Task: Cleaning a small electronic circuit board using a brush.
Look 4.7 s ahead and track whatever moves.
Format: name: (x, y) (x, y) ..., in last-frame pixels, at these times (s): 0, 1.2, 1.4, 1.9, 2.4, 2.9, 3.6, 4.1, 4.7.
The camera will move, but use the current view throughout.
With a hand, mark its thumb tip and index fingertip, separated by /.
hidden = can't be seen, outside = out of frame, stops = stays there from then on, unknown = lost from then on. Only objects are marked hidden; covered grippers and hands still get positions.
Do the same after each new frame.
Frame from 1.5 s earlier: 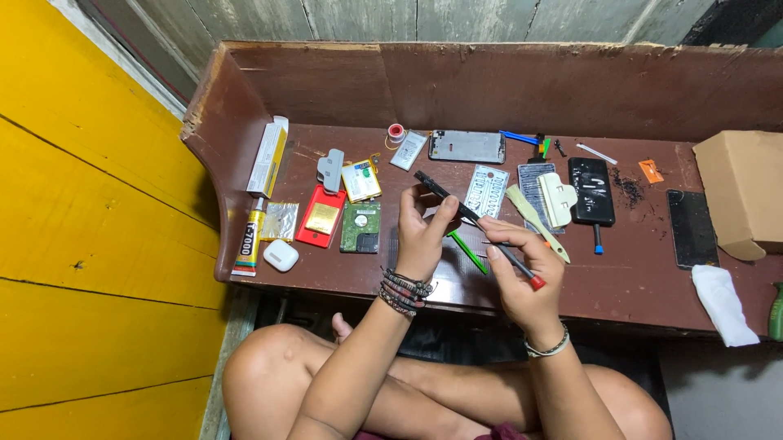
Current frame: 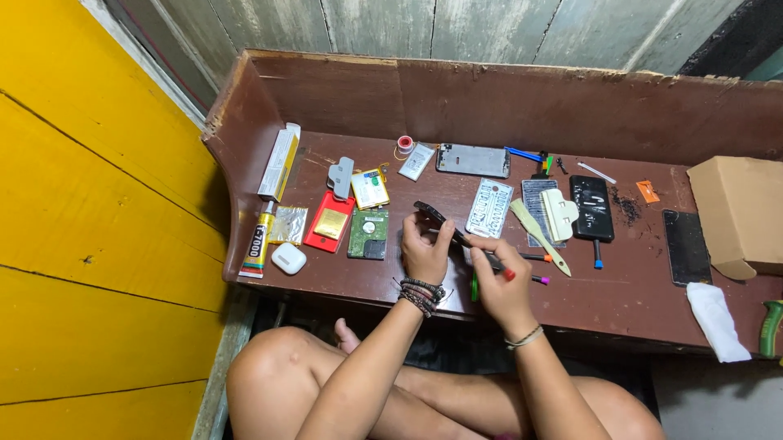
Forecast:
black smartphone body with circuit board: (443, 222) (442, 224) (440, 221) (440, 217) (438, 220) (437, 223) (430, 225) (446, 232) (458, 242)
black plastic phone rear frame: (443, 222) (442, 224) (440, 221) (440, 217) (438, 220) (437, 223) (430, 225) (446, 232) (458, 242)
black screwdriver with red cap: (489, 258) (507, 254) (505, 254) (481, 277) (487, 271) (488, 269) (523, 269) (486, 282) (516, 273)
left hand: (451, 220)/(428, 217) (441, 214)/(424, 213) (441, 211)/(425, 212) (436, 209)/(422, 211) (443, 214)/(424, 213) (422, 220)/(418, 209) (405, 213)/(430, 208) (418, 220)/(466, 203) (425, 219)/(475, 218)
right hand: (473, 249)/(469, 245) (484, 242)/(479, 238) (481, 244)/(473, 241) (462, 251)/(456, 245) (469, 253)/(461, 247) (467, 254)/(461, 247) (504, 255)/(490, 247) (459, 269)/(461, 255) (496, 261)/(490, 248)

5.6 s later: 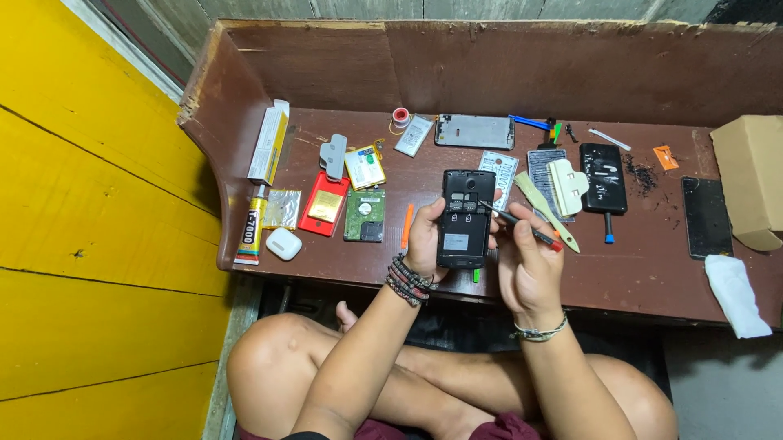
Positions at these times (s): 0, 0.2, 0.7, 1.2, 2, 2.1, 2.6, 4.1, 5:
black smartphone body with circuit board: (466, 219) (468, 218) (464, 216) (462, 214) (459, 213) (454, 209) (458, 211) (457, 216) (478, 238)
black plastic phone rear frame: (466, 219) (468, 218) (464, 216) (462, 214) (459, 213) (454, 209) (458, 211) (457, 216) (478, 238)
black screwdriver with red cap: (524, 226) (526, 225) (525, 247) (482, 221) (496, 231) (495, 221) (499, 222) (495, 225) (533, 226)
left hand: (435, 192)/(485, 198) (437, 190)/(485, 198) (431, 187)/(481, 191) (432, 202)/(473, 185) (439, 198)/(467, 187) (437, 197)/(463, 189) (438, 198)/(463, 194) (427, 195)/(472, 188) (462, 225)/(493, 212)
right hand: (521, 223)/(512, 207) (525, 220)/(512, 207) (501, 232)/(499, 223) (481, 248)/(468, 227) (503, 235)/(486, 209) (495, 230)/(488, 210) (508, 224)/(501, 209) (503, 230)/(494, 220) (499, 231)/(514, 202)

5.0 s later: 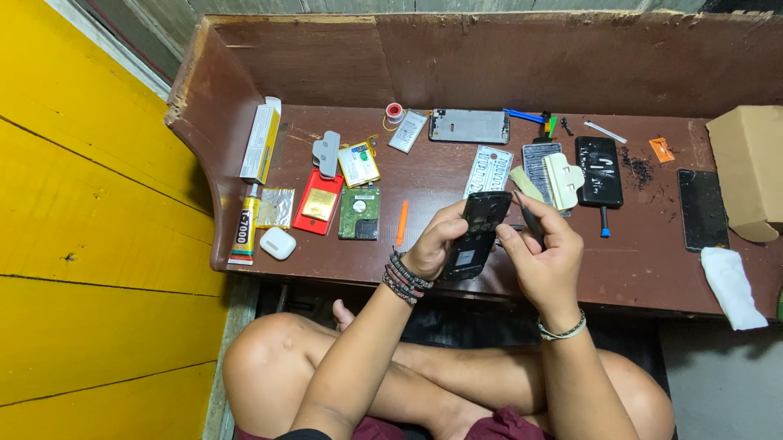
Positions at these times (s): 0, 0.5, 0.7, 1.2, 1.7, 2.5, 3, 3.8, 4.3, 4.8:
black smartphone body with circuit board: (476, 235) (475, 234) (477, 234) (504, 222) (500, 225) (496, 240) (447, 226) (458, 236) (463, 229) (450, 228)
black plastic phone rear frame: (476, 235) (475, 234) (477, 234) (504, 222) (500, 225) (496, 240) (447, 226) (458, 236) (463, 229) (450, 228)
black screwdriver with red cap: (531, 221) (524, 220) (524, 217) (523, 221) (522, 221) (530, 224) (535, 215) (526, 224) (526, 217) (481, 198)
left hand: (460, 222)/(491, 208) (466, 218)/(493, 205) (473, 223)/(493, 210) (496, 249)/(495, 214) (494, 253)/(494, 216) (496, 265)/(504, 217) (421, 205)/(482, 206) (437, 225)/(481, 219) (452, 227)/(492, 202) (437, 206)/(457, 193)
right hand: (496, 227)/(511, 197) (491, 221)/(506, 191) (495, 220)/(509, 193) (503, 226)/(505, 207) (495, 232)/(503, 208) (492, 256)/(515, 212) (531, 223)/(514, 210) (533, 230)/(521, 213) (536, 228)/(525, 213) (504, 220)/(483, 200)

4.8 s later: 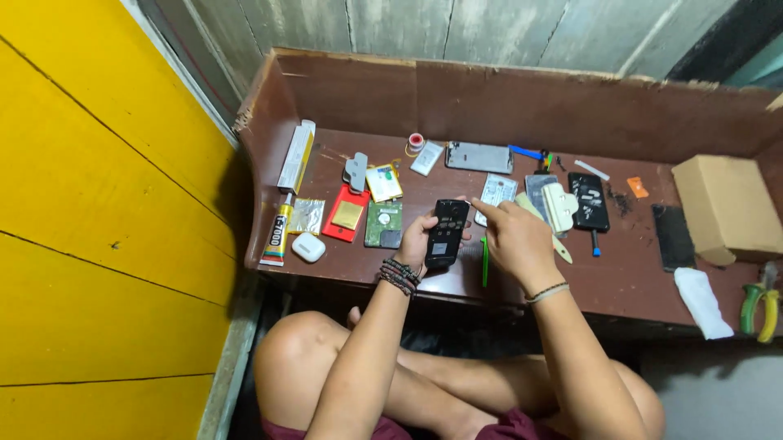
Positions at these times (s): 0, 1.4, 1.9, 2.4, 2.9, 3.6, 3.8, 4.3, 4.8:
black screwdriver with red cap: (473, 205) hidden (474, 219) (481, 224) (467, 221) (483, 222) (482, 221) (479, 222) (475, 232)
left hand: (436, 213)/(452, 202) (434, 229)/(459, 199) (440, 242)/(465, 212) (428, 227)/(460, 221) (430, 210)/(444, 197) (454, 224)/(458, 202) (450, 223)/(455, 201) (452, 222)/(456, 199) (428, 207)/(436, 181)
right hand: (493, 223)/(475, 207) (483, 218)/(468, 209) (490, 220)/(480, 223) (497, 221)/(479, 223) (433, 229)/(449, 186) (453, 240)/(469, 197) (451, 239)/(470, 198) (451, 238)/(471, 198) (438, 234)/(465, 199)

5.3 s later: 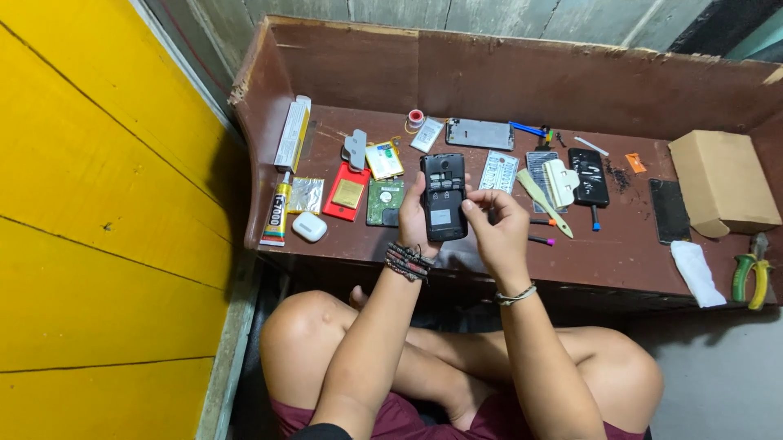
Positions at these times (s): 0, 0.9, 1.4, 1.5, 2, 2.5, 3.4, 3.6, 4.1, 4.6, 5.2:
black smartphone body with circuit board: (444, 197) (456, 201) (439, 188) (439, 190) (433, 192) (441, 208) (444, 217) (442, 212) (441, 215) (440, 215) (449, 226)
black plastic phone rear frame: (444, 197) (454, 200) (440, 188) (440, 190) (474, 178) (493, 174) (505, 181) (496, 184) (474, 191) (477, 188) (454, 197)
orange plastic pry tool: hidden hidden hidden hidden hidden hidden hidden hidden hidden (401, 193) (396, 209)
left hand: (417, 170)/(452, 167) (431, 182)/(446, 161) (415, 171)/(432, 166) (415, 171)/(425, 166) (409, 165)/(436, 156) (440, 190)/(434, 191) (439, 202)/(428, 189) (436, 198)/(432, 183) (433, 200)/(419, 171) (441, 212)/(431, 188) (455, 202)/(447, 192)
right hand: (464, 201)/(467, 197) (474, 204)/(478, 206) (432, 231)/(438, 215) (436, 232)/(439, 220) (464, 222)/(472, 216) (466, 210)/(476, 205) (493, 215)/(501, 210) (501, 217)/(502, 214) (498, 217)/(503, 210) (500, 215)/(505, 210) (483, 219)/(485, 213)

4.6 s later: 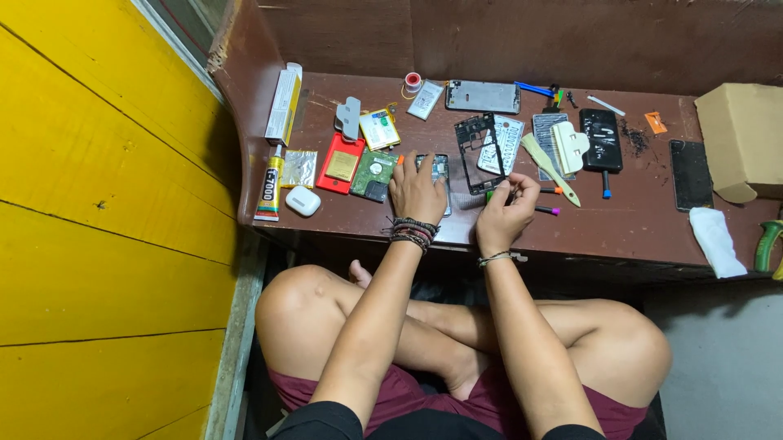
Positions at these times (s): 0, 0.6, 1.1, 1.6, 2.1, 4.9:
black plastic phone rear frame: (481, 153) (456, 163) (431, 158) (434, 158) (434, 161) (476, 198)
left hand: (443, 180)/(432, 155) (457, 169)/(449, 159) (418, 150)/(428, 151) (424, 150)/(432, 157) (423, 154)/(432, 158) (470, 188)/(475, 189)
right hand: (506, 181)/(510, 175) (486, 186)/(488, 180) (534, 166)/(517, 160) (499, 176)/(505, 161) (527, 167)/(535, 169) (667, 348)/(682, 343)

